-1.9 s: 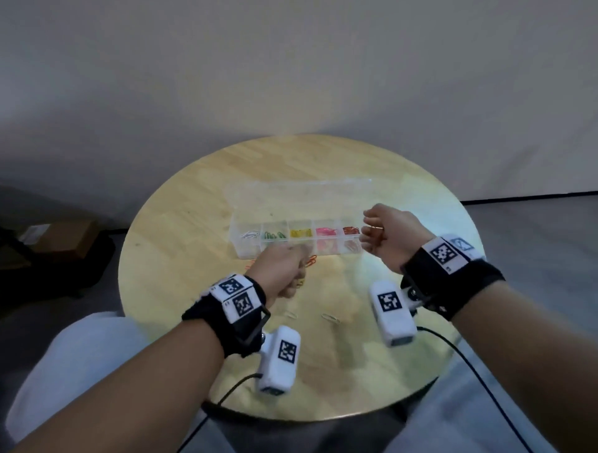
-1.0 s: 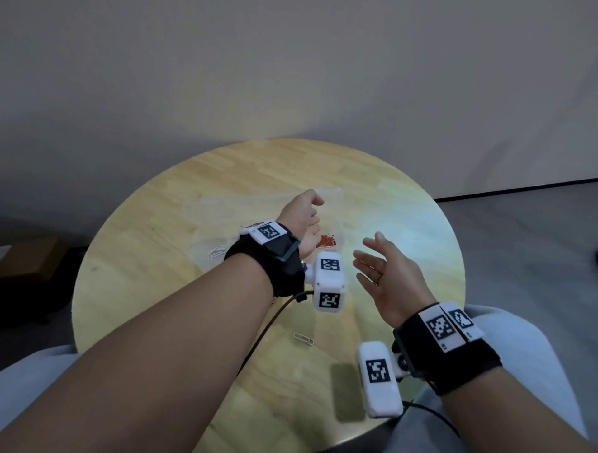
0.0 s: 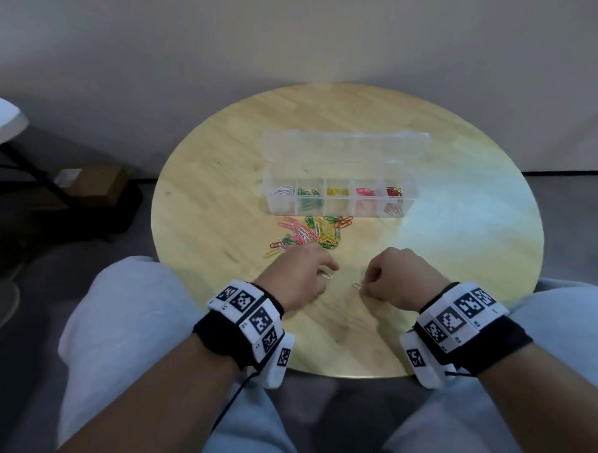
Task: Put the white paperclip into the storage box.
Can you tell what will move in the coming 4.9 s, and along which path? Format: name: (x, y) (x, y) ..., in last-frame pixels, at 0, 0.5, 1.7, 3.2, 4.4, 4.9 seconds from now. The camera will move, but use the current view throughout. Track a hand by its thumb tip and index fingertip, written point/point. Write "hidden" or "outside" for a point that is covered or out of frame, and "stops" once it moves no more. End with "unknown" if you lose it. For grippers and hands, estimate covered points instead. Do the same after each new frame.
white paperclip: (325, 275) hidden hidden hidden (250, 183) hidden
left hand: (325, 278)/(337, 267) (326, 287)/(334, 283) (295, 265)/(294, 262) (287, 216)/(280, 239) (258, 151)/(268, 164) (266, 153)/(277, 160)
right hand: (364, 288)/(367, 289) (363, 293)/(366, 290) (337, 253)/(331, 262) (333, 223)/(334, 229) (281, 141)/(284, 155) (326, 174)/(314, 175)

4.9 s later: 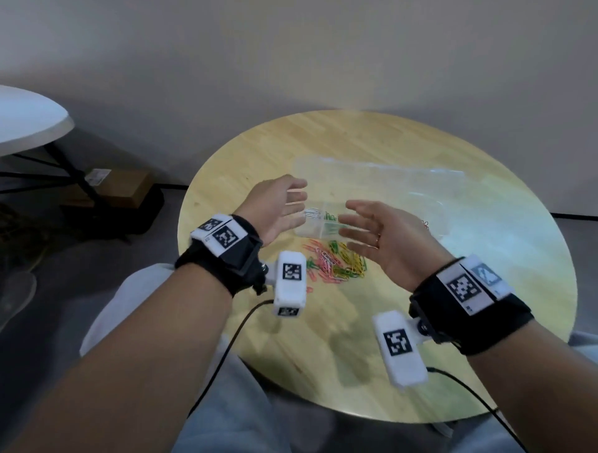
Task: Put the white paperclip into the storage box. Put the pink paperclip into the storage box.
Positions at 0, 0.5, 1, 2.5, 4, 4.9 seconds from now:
pink paperclip: (309, 290) (309, 290) (313, 291) hidden hidden (385, 213)
left hand: (300, 181)/(308, 186) (300, 278)/(304, 276) (312, 288)/(314, 289) (312, 267)/(314, 272) (313, 267)/(303, 286) (392, 208)/(399, 207)
right hand: (358, 206)/(344, 206) (358, 293)/(346, 288) (350, 299)/(331, 283) (346, 315)/(355, 316) (380, 263)/(398, 273) (420, 180)/(408, 189)

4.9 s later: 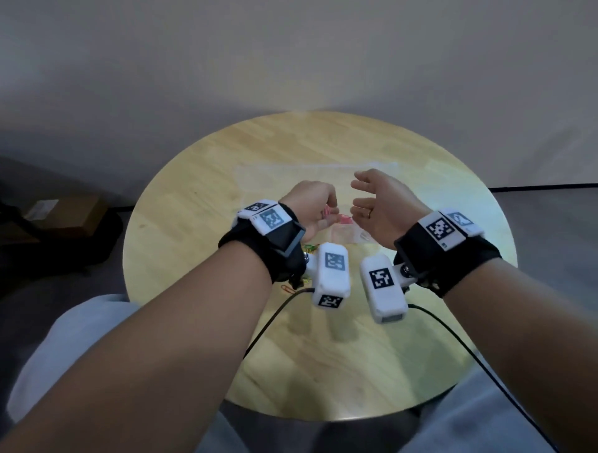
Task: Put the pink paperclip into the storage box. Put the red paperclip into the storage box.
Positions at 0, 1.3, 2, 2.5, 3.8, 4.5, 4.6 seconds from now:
red paperclip: (288, 290) (288, 290) (310, 308) hidden hidden hidden hidden
red paperclip: hidden hidden hidden hidden (334, 271) (335, 274) (339, 284)
left hand: (331, 207)/(337, 205) (244, 279)/(248, 266) (266, 276)/(271, 271) (256, 258)/(247, 273) (303, 285)/(299, 274) (302, 288)/(293, 287) (305, 295)/(290, 291)
right hand: (353, 176)/(347, 186) (299, 305)/(288, 282) (311, 311)/(312, 308) (312, 327)/(328, 320) (342, 253)/(335, 264) (345, 281)/(331, 273) (347, 283)/(339, 283)

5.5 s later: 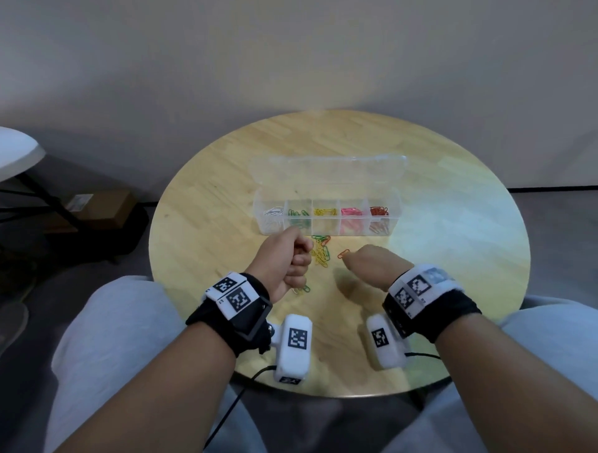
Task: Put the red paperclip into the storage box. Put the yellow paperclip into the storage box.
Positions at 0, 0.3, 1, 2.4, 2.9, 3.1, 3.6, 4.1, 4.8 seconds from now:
red paperclip: (343, 254) (343, 254) hidden (360, 266) hidden hidden hidden hidden hidden
left hand: (306, 242)/(306, 249) (340, 237)/(340, 247) (385, 196)/(392, 189) (323, 243)/(327, 248) (322, 249)/(329, 246) (328, 248)/(337, 249) (333, 261)/(329, 259) (350, 255)/(343, 250) (378, 187)/(376, 184)
right hand: (345, 261)/(356, 276) (394, 179)/(398, 194) (437, 155)/(408, 181) (358, 270)/(357, 272) (354, 281)/(359, 272) (354, 281)/(358, 271) (363, 268)/(371, 264) (388, 217)/(388, 220) (410, 185)/(399, 185)

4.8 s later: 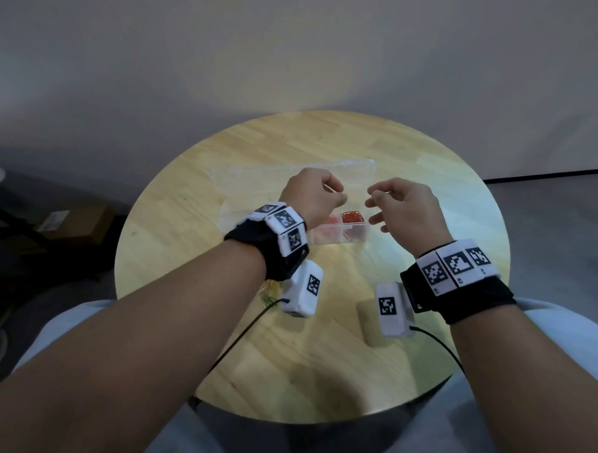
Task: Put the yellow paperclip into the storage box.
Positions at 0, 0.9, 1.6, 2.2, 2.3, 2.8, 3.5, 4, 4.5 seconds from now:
left hand: (347, 194)/(344, 190) (279, 308)/(285, 296) (260, 287)/(263, 287) (269, 315)/(274, 314) (267, 312)/(273, 312) (279, 315)/(293, 315) (248, 278)/(243, 295) (270, 297)/(276, 292) (273, 296)/(279, 291)
right hand: (378, 191)/(367, 191) (314, 285)/(304, 287) (304, 304)/(303, 295) (305, 287)/(294, 282) (309, 280)/(293, 270) (295, 280)/(287, 285) (306, 297)/(295, 296) (306, 307)/(304, 308) (308, 303)/(304, 304)

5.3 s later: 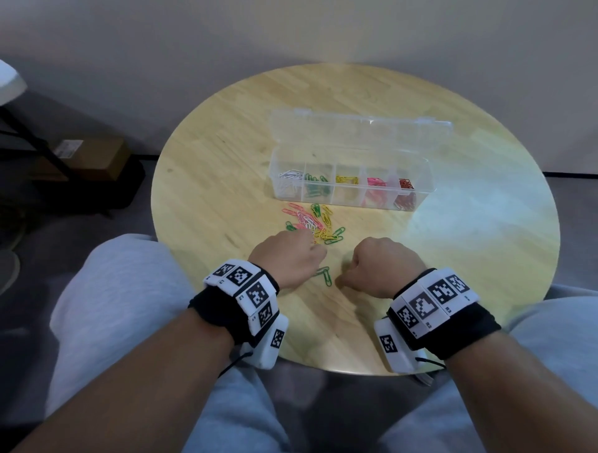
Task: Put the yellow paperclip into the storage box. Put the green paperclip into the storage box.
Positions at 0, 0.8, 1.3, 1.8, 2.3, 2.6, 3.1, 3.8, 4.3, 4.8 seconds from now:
green paperclip: (356, 275) (356, 275) (356, 275) (356, 275) (384, 283) hidden hidden hidden hidden hidden
green paperclip: (338, 231) (338, 231) (338, 231) (338, 231) (338, 231) (338, 231) (338, 231) (338, 231) (364, 253) hidden
left hand: (317, 250)/(303, 259) (297, 215)/(309, 218) (342, 177)/(340, 188) (345, 145)/(349, 147) (320, 276)/(331, 266) (319, 270)/(332, 266) (312, 248)/(315, 258) (335, 287)/(329, 284) (336, 267)/(319, 279) (325, 258)/(314, 272)
right hand: (335, 279)/(360, 274) (374, 222)/(364, 220) (344, 131)/(351, 142) (406, 206)/(393, 202) (390, 288)/(374, 281) (387, 281)/(374, 281) (383, 282)/(386, 282) (367, 240)/(339, 230) (372, 251)/(370, 252) (355, 280)/(377, 272)

